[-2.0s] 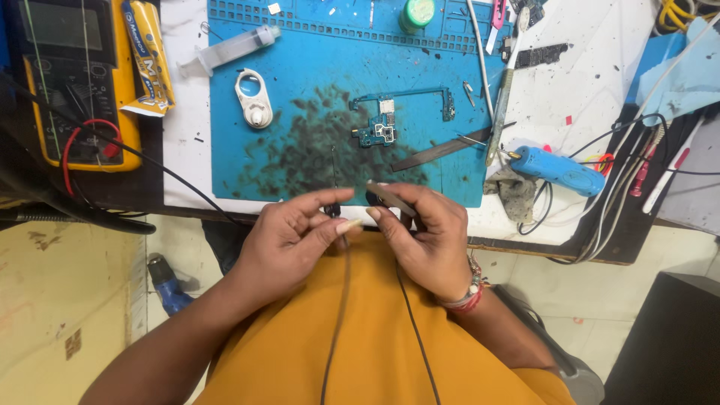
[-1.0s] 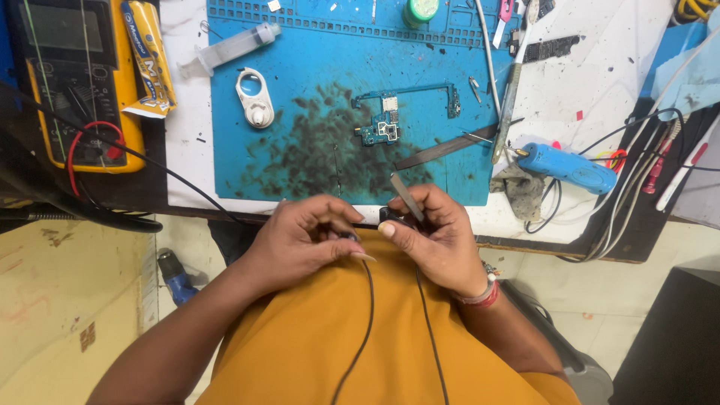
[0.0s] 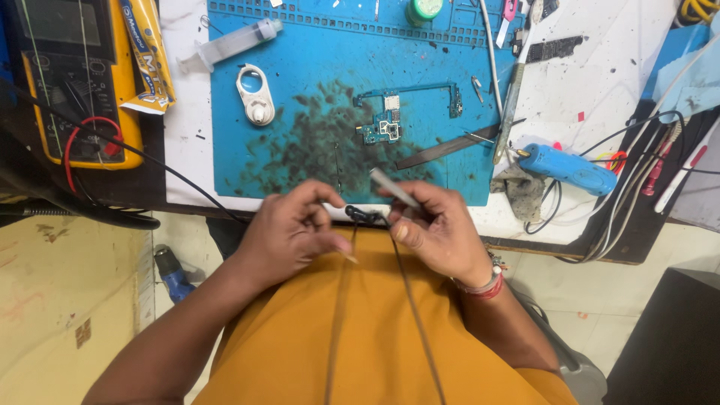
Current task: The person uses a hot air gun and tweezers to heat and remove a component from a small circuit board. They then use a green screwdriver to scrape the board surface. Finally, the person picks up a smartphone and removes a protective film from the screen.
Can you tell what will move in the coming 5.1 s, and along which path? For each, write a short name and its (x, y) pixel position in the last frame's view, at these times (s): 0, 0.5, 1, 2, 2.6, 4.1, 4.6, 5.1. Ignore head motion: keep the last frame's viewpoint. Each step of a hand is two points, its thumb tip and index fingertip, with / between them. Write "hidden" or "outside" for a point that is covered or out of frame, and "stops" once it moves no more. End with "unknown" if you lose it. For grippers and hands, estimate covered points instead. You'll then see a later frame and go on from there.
metal tweezers: (397, 191) (464, 164) (484, 186) (449, 165) (433, 164) (421, 164) stops
black and yellow hot air gun: hidden hidden hidden (223, 172) (245, 142) (254, 147) stops
left hand: (349, 244)/(336, 211) outside/(70, 167) outside/(4, 165) (264, 143)/(234, 128) (257, 110)/(254, 137) (269, 118)/(267, 145) stops
right hand: (395, 231)/(386, 197) (445, 171)/(426, 179) (489, 181)/(437, 186) (420, 155)/(425, 140) (398, 145)/(407, 136) (393, 148)/(400, 143) stops

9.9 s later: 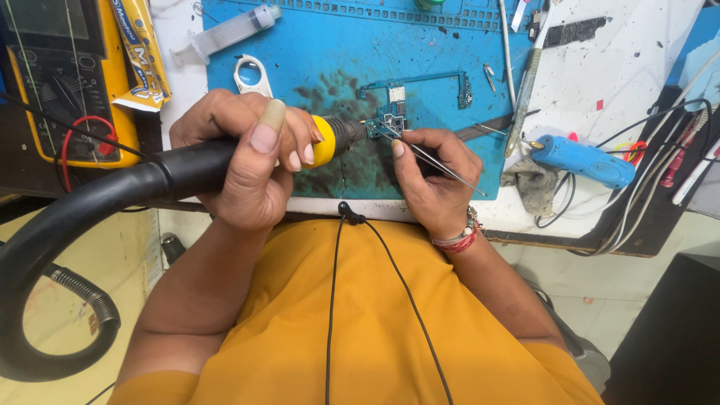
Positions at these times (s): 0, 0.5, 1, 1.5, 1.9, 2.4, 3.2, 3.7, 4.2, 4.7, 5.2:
black and yellow hot air gun: (251, 158) (250, 158) (248, 159) (231, 179) (215, 192) (209, 199) (209, 200) stops
left hand: (262, 127)/(257, 147) (262, 129)/(259, 152) (260, 131)/(258, 154) (244, 147)/(241, 166) (229, 161)/(224, 184) (223, 169)/(221, 200) (224, 174)/(220, 201) stops

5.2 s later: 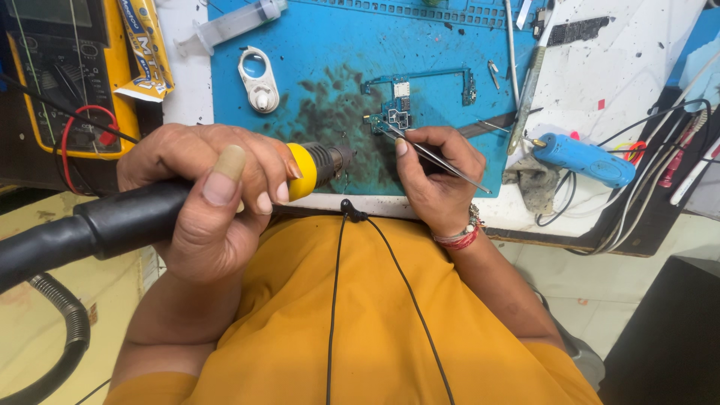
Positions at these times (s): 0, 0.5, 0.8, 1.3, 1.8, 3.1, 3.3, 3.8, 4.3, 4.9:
black and yellow hot air gun: (210, 198) (213, 193) (214, 190) (216, 187) (217, 186) (256, 153) (256, 154) (216, 194) hidden hidden
left hand: (228, 168)/(220, 200) (226, 167)/(222, 195) (230, 164)/(225, 192) (230, 156)/(225, 189) (229, 158)/(227, 186) (269, 121)/(265, 141) (270, 125)/(262, 142) (146, 231)/(213, 219) outside outside

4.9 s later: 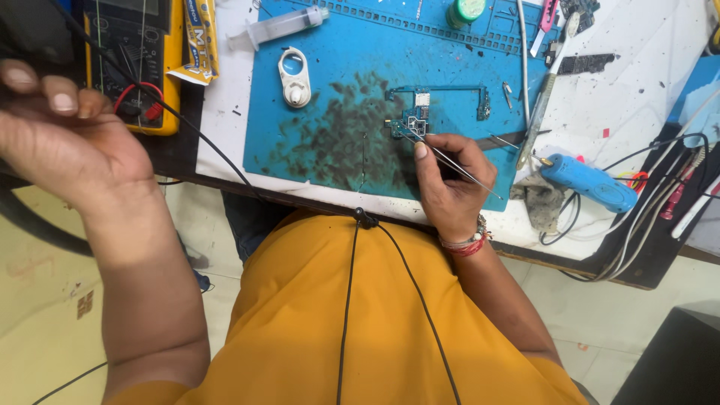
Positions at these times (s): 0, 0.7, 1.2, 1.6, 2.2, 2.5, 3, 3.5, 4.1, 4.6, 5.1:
clear plastic syringe: (282, 27) (282, 27) (282, 27) (301, 26) (342, 74) (367, 104) (374, 116) stops
left hand: outside/(26, 96) (149, 126)/(178, 140) (339, 100)/(329, 80) (302, 52)/(289, 17) (356, 94)/(342, 70) (375, 119)/(363, 94) (384, 125)/(371, 103) stops

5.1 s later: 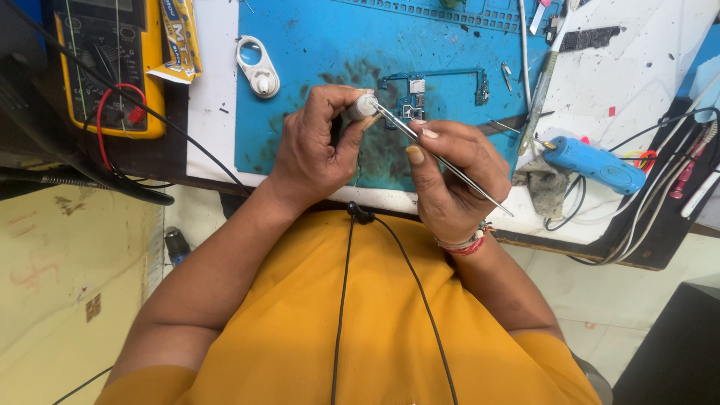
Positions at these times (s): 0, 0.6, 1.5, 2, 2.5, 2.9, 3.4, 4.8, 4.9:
clear plastic syringe: (361, 108) (362, 108) (308, 42) stops
left hand: (374, 117)/(357, 97) (374, 116)/(357, 96) (375, 128)/(372, 105) (384, 147)/(371, 121) stops
right hand: (410, 147)/(425, 137) (411, 147)/(426, 134) (439, 143)/(443, 129) (424, 146)/(429, 135) (423, 148)/(426, 138) stops

